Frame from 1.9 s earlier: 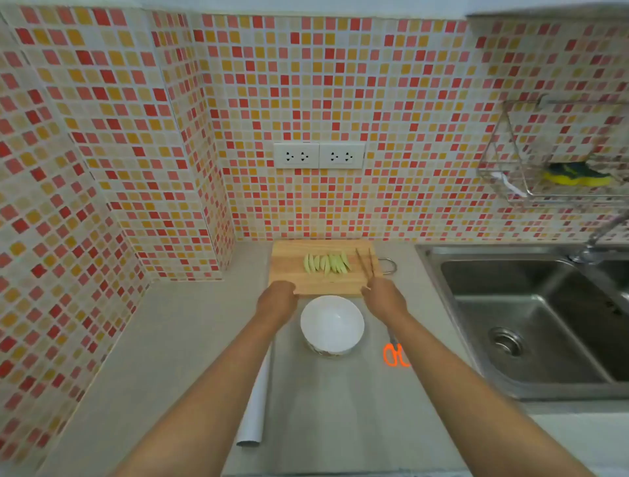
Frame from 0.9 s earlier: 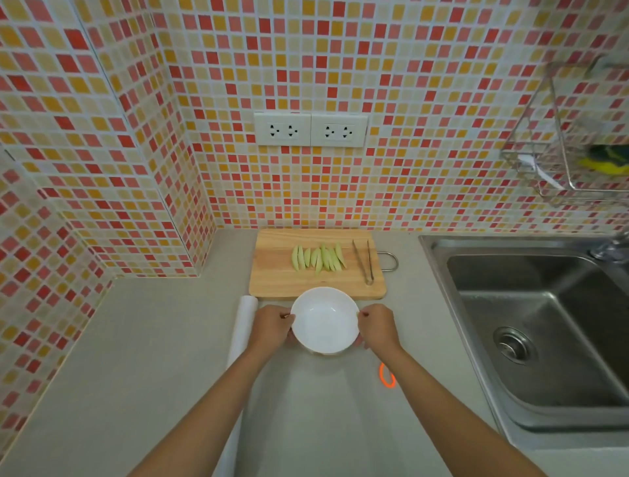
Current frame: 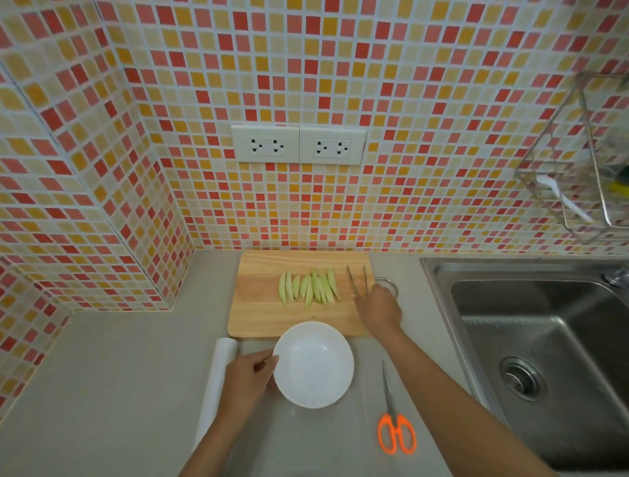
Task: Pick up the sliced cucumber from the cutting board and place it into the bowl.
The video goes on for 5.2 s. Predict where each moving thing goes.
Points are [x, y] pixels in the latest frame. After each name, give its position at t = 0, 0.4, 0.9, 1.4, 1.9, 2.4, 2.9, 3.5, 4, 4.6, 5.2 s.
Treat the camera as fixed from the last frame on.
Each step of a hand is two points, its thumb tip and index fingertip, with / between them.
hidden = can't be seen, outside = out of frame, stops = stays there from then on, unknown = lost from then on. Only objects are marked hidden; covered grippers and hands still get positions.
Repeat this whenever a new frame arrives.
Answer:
metal tongs: [360, 286] [357, 279] [339, 292] [334, 319] [342, 309] [334, 289] [324, 354] [327, 300] [327, 309] [322, 305] [313, 288]
cucumber slice: [327, 288] [327, 288] [327, 288] [317, 292] [306, 376] stops
cucumber slice: [333, 285] [333, 285] [333, 285] [333, 285] [333, 285] [329, 283] [313, 345] [309, 373] stops
cucumber slice: [322, 289] [322, 289] [322, 289] [322, 289] [322, 289] [322, 289] [322, 289] [320, 289] [319, 297] [332, 376] [332, 376]
cucumber slice: [316, 287] [316, 287] [316, 287] [316, 287] [316, 287] [316, 287] [316, 287] [316, 287] [315, 292] [316, 372] [316, 372]
left hand: [276, 358]/[287, 358] [278, 355]/[289, 357] [276, 355]/[282, 369] [276, 356]/[275, 373] [274, 355]/[273, 372] [275, 356]/[276, 370] [275, 356]/[280, 365] [273, 356]/[278, 373] [273, 356]/[279, 367] stops
right hand: [356, 293]/[369, 296] [362, 292]/[361, 295] [352, 305]/[347, 313] [353, 334]/[360, 348] [352, 324]/[354, 337] [346, 304]/[340, 302] [336, 373]/[337, 371] [336, 313]/[333, 314] [342, 325]/[341, 338] [332, 319]/[334, 331] [324, 306]/[317, 309]

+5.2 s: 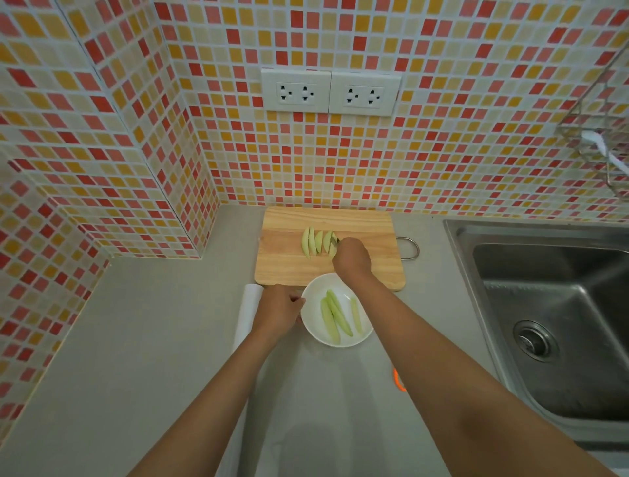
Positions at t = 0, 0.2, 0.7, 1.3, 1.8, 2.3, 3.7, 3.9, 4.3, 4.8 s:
metal tongs: [337, 242] [343, 245] [349, 307] [347, 286] [345, 269] [338, 258] [345, 311] [347, 316] [301, 248] [312, 245]
cucumber slice: [333, 246] [336, 250] [344, 327] stops
cucumber slice: [326, 241] [326, 241] [326, 241] [327, 239] [337, 257] [348, 321] stops
cucumber slice: [319, 241] [319, 241] [319, 241] [319, 241] [319, 241] [319, 241] [337, 297] [355, 323] stops
cucumber slice: [313, 241] [313, 241] [313, 241] [313, 241] [313, 241] [313, 241] [332, 293] [349, 317] stops
right hand: [347, 258]/[341, 260] [356, 257]/[351, 259] [366, 315]/[372, 326] [336, 257]/[329, 258] [361, 284]/[359, 293] [344, 267]/[351, 281] [359, 319]/[363, 336] [355, 324]/[359, 337] [314, 261]/[309, 265] [326, 260]/[320, 264]

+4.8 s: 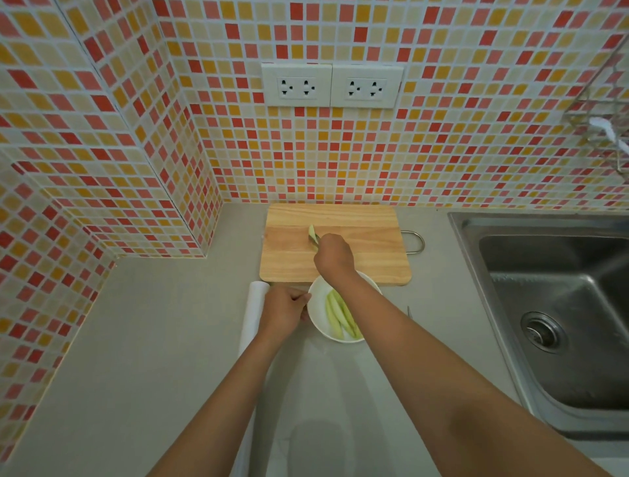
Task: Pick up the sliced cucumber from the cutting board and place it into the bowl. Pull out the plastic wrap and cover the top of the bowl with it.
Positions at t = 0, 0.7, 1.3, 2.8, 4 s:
white bowl: [343, 308] [343, 308] [343, 308] [350, 352] [353, 379]
metal tongs: [316, 240] [373, 317] [387, 238] [389, 255] [389, 255]
cucumber slice: [313, 234] [353, 315] stops
left hand: [305, 294]/[310, 308] [305, 295]/[312, 303] [305, 297]/[317, 302] [304, 333]/[315, 340] [260, 345]/[246, 354]
right hand: [331, 255]/[325, 259] [379, 323]/[383, 334] [391, 250]/[392, 255] [393, 341]/[391, 363] [405, 323]/[401, 352]

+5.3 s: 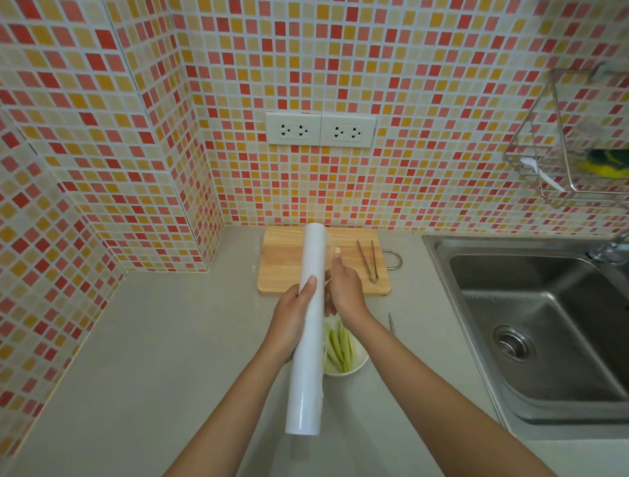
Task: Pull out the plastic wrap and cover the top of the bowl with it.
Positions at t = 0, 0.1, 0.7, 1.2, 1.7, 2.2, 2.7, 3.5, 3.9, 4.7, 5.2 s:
roll of plastic wrap: [311, 319] [311, 320] [309, 317] [310, 311] [307, 315] [306, 312] [304, 321] [311, 324] [307, 327] [309, 328] [309, 333]
left hand: [317, 276]/[328, 293] [317, 278]/[327, 294] [307, 274]/[313, 300] [303, 265]/[315, 287] [315, 281]/[315, 300] [305, 275]/[307, 299] [295, 284]/[311, 296] [315, 295]/[318, 306] [319, 289]/[318, 305] [318, 288]/[316, 299] [312, 294]/[310, 311]
right hand: [336, 255]/[323, 283] [337, 249]/[325, 279] [344, 260]/[329, 293] [344, 277]/[344, 295] [351, 283]/[346, 303] [338, 301]/[334, 319] [344, 285]/[330, 316] [348, 277]/[351, 298] [346, 280]/[347, 300] [337, 254]/[336, 282] [345, 256]/[341, 266]

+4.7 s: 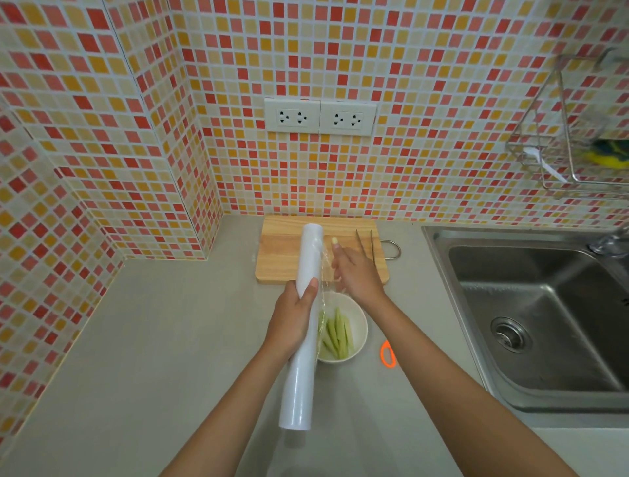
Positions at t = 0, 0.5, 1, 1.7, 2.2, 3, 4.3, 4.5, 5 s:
roll of plastic wrap: [307, 317] [306, 321] [307, 321] [300, 313] [304, 308] [303, 315] [291, 311] [290, 320] [282, 317]
left hand: [314, 276]/[312, 287] [308, 281]/[306, 299] [312, 283]/[305, 300] [292, 269]/[305, 281] [310, 270]/[311, 279] [304, 278]/[309, 289] [296, 285]/[297, 287] [313, 295]/[295, 292] [288, 294]/[289, 297]
right hand: [334, 242]/[332, 270] [342, 244]/[338, 255] [326, 226]/[331, 249] [346, 246]/[328, 279] [346, 275]/[343, 290] [366, 282]/[357, 293] [387, 285]/[378, 291] [382, 294]/[375, 298] [387, 297]/[380, 305]

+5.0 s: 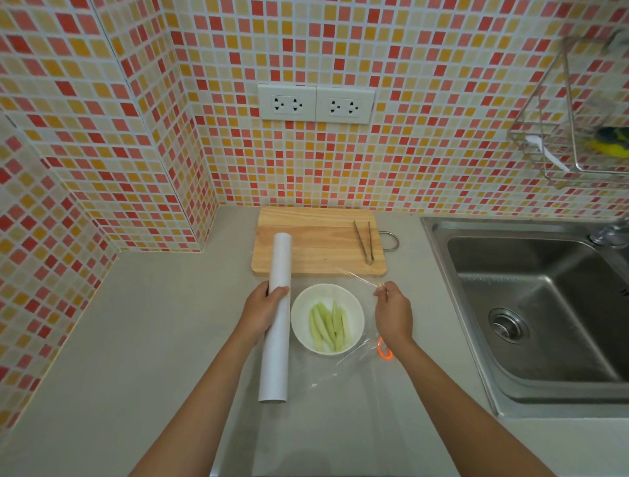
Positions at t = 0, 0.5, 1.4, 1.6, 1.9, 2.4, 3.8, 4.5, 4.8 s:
roll of plastic wrap: [278, 310] [275, 312] [275, 312] [275, 313] [276, 314] [277, 314] [276, 313] [266, 315] [265, 318]
left hand: [284, 286]/[285, 289] [297, 289]/[284, 289] [290, 290]/[284, 284] [291, 290]/[285, 286] [292, 293]/[287, 289] [293, 293]/[287, 290] [291, 292]/[284, 286] [277, 291]/[273, 289] [273, 293]/[273, 296]
right hand: [385, 290]/[377, 297] [381, 292]/[375, 299] [382, 298]/[375, 303] [381, 299]/[375, 305] [375, 301]/[374, 311] [371, 301]/[374, 297] [358, 296]/[355, 306] [359, 296]/[359, 312] [358, 294]/[359, 313]

